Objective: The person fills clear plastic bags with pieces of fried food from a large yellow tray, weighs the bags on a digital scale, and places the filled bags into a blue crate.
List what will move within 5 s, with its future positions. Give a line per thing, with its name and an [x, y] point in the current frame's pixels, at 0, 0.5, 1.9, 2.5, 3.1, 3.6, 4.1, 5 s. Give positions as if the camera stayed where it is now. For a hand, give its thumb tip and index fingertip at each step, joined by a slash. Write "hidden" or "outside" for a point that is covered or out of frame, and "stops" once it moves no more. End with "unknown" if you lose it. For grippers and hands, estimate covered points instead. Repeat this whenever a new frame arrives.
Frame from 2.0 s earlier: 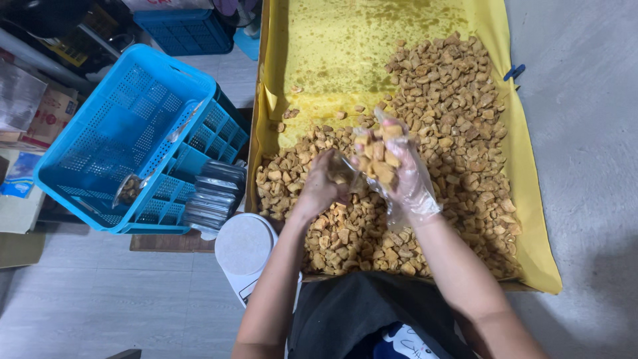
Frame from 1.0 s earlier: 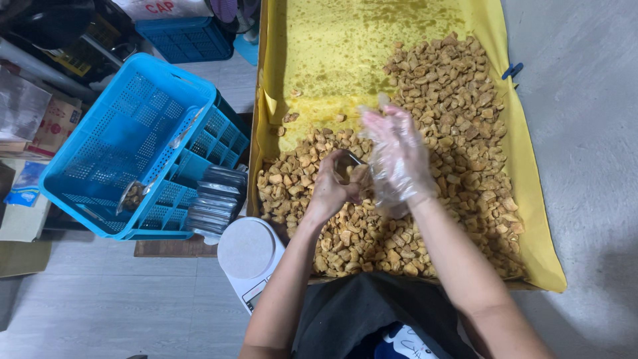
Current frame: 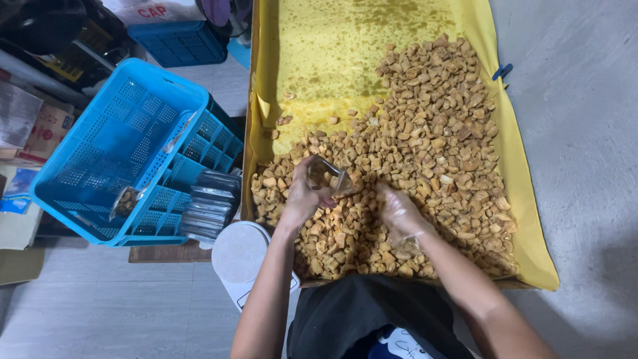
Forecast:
clear plastic pouch: [330, 177] [344, 176] [331, 189] [328, 186] [332, 190] [255, 218] [203, 254] [206, 250]
left hand: [328, 195]/[314, 157] [353, 194]/[338, 159] [336, 190]/[333, 169] [315, 199]/[315, 162] [318, 197]/[325, 169] [236, 240]/[236, 203] [185, 264]/[170, 238] [208, 318]/[177, 309]
right hand: [380, 207]/[373, 187] [357, 152]/[352, 118] [394, 200]/[390, 193] [387, 199]/[381, 190] [347, 162]/[336, 154] [352, 171]/[344, 162] [330, 193]/[326, 183] [311, 201]/[305, 191]

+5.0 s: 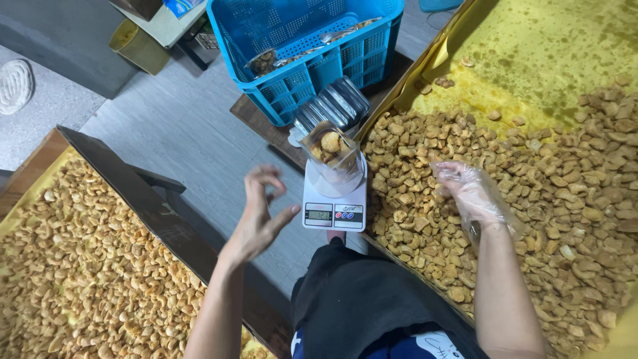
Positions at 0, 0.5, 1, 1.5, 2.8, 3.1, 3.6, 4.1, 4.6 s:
clear plastic pouch: [333, 155] [341, 139] [459, 83] [494, 136] [462, 237] [431, 242] [420, 234] [415, 233] [401, 229]
left hand: [300, 210]/[282, 185] [338, 130]/[342, 123] [467, 12]/[437, 30] [506, 116]/[525, 89] [466, 177]/[454, 167] [442, 185]/[426, 172] [444, 172]/[437, 168] [400, 189]/[389, 173] [373, 172]/[349, 164]
right hand: [435, 177]/[435, 163] [430, 192]/[421, 195] [480, 154]/[455, 142] [494, 185]/[488, 160] [521, 184]/[493, 178] [465, 185]/[458, 171] [461, 175]/[455, 177] [457, 182]/[451, 173] [439, 185]/[433, 177]

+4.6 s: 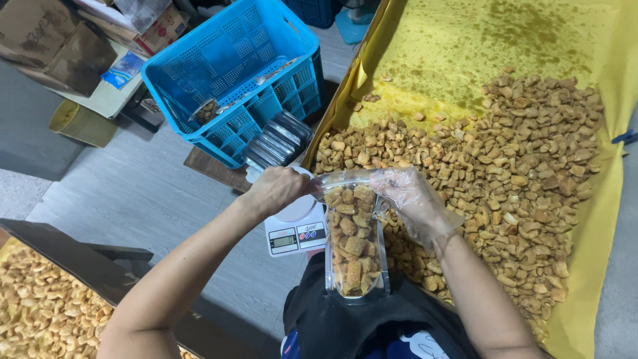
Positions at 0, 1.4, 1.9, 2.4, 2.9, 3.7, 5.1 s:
clear plastic pouch: [353, 234] [195, 49] [233, 101] [225, 115] stops
clear plastic pouch: hidden hidden hidden hidden hidden [253, 174] [395, 256]
left hand: [319, 190]/[296, 189] [201, 63]/[198, 33] [233, 100]/[235, 93] [227, 97]/[221, 92] [245, 173]/[230, 156] [251, 179]/[256, 177] [432, 214]/[419, 226]
right hand: [374, 187]/[369, 182] [214, 37]/[201, 32] [244, 92]/[238, 89] [243, 91]/[235, 83] [303, 103]/[305, 96] [436, 201]/[437, 191] [428, 182]/[426, 151]

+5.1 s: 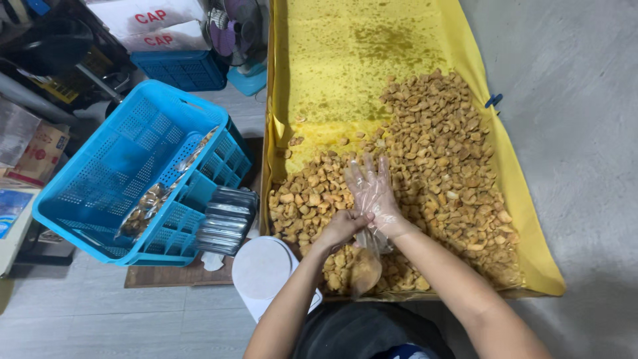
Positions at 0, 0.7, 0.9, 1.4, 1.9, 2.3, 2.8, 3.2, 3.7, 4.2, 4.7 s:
clear plastic pouch: [363, 264] [342, 185] [346, 192] [348, 178] [364, 186] [358, 188] [356, 171] [344, 187] [339, 204] [335, 201] [357, 188]
left hand: [375, 216]/[370, 230] [315, 203]/[311, 171] [355, 216]/[357, 214] [357, 211]/[359, 208] [362, 210]/[365, 203] [357, 208]/[355, 181] [357, 201]/[335, 179] [305, 201]/[302, 197] [308, 202]/[309, 202] [310, 198]/[305, 192] [307, 194]/[310, 198]
right hand: [361, 191]/[348, 168] [384, 192]/[376, 182] [363, 210]/[360, 210] [369, 214]/[365, 216] [370, 205]/[370, 205] [367, 187]/[366, 193] [360, 189]/[361, 168] [386, 185]/[372, 179] [366, 202]/[362, 213] [370, 224]/[359, 210] [401, 183]/[393, 187]

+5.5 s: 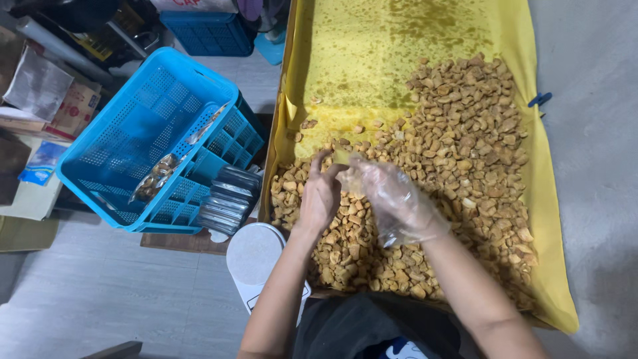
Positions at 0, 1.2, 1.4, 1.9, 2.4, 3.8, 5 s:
clear plastic pouch: [347, 172] [302, 201] [308, 201] [380, 202] [379, 200] [332, 196] [372, 200]
handful of fried food pieces: hidden hidden [376, 214] [402, 178] [386, 195] hidden hidden
left hand: [326, 185]/[345, 165] [289, 217]/[287, 185] [299, 216]/[300, 185] [382, 214]/[372, 182] [382, 214]/[370, 179] [323, 205]/[314, 171] [372, 214]/[361, 175]
right hand: [356, 180]/[342, 161] [359, 236]/[364, 207] [366, 220]/[372, 204] [425, 159]/[411, 140] [396, 173]/[382, 188] [372, 258]/[370, 238] [380, 182]/[373, 163]

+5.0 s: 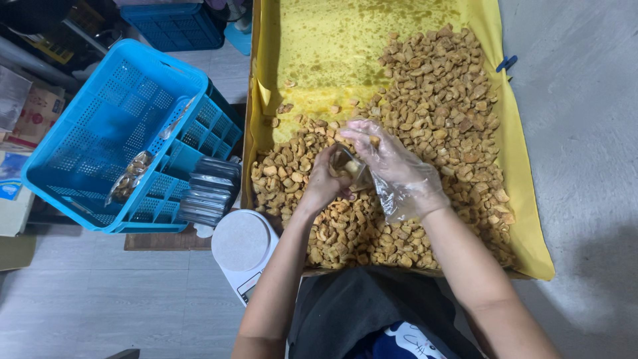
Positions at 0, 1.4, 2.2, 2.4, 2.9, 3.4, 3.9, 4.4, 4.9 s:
clear plastic pouch: [350, 169] [342, 167] [357, 169] [362, 165] [356, 176] [311, 177] [311, 186] [319, 179] [317, 185]
handful of fried food pieces: hidden [392, 186] [365, 156] hidden hidden hidden hidden hidden hidden
left hand: [350, 182]/[337, 145] [337, 185]/[331, 146] [361, 183]/[352, 145] [357, 179]/[354, 145] [345, 173]/[351, 146] [301, 180]/[307, 154] [297, 194]/[298, 163] [309, 190]/[309, 160] [299, 192]/[308, 166]
right hand: [353, 146]/[346, 129] [380, 197]/[383, 185] [376, 127]/[360, 123] [381, 138]/[375, 125] [373, 160]/[351, 151] [366, 194]/[367, 204] [359, 199]/[358, 206] [345, 164]/[335, 158] [350, 148]/[340, 135]

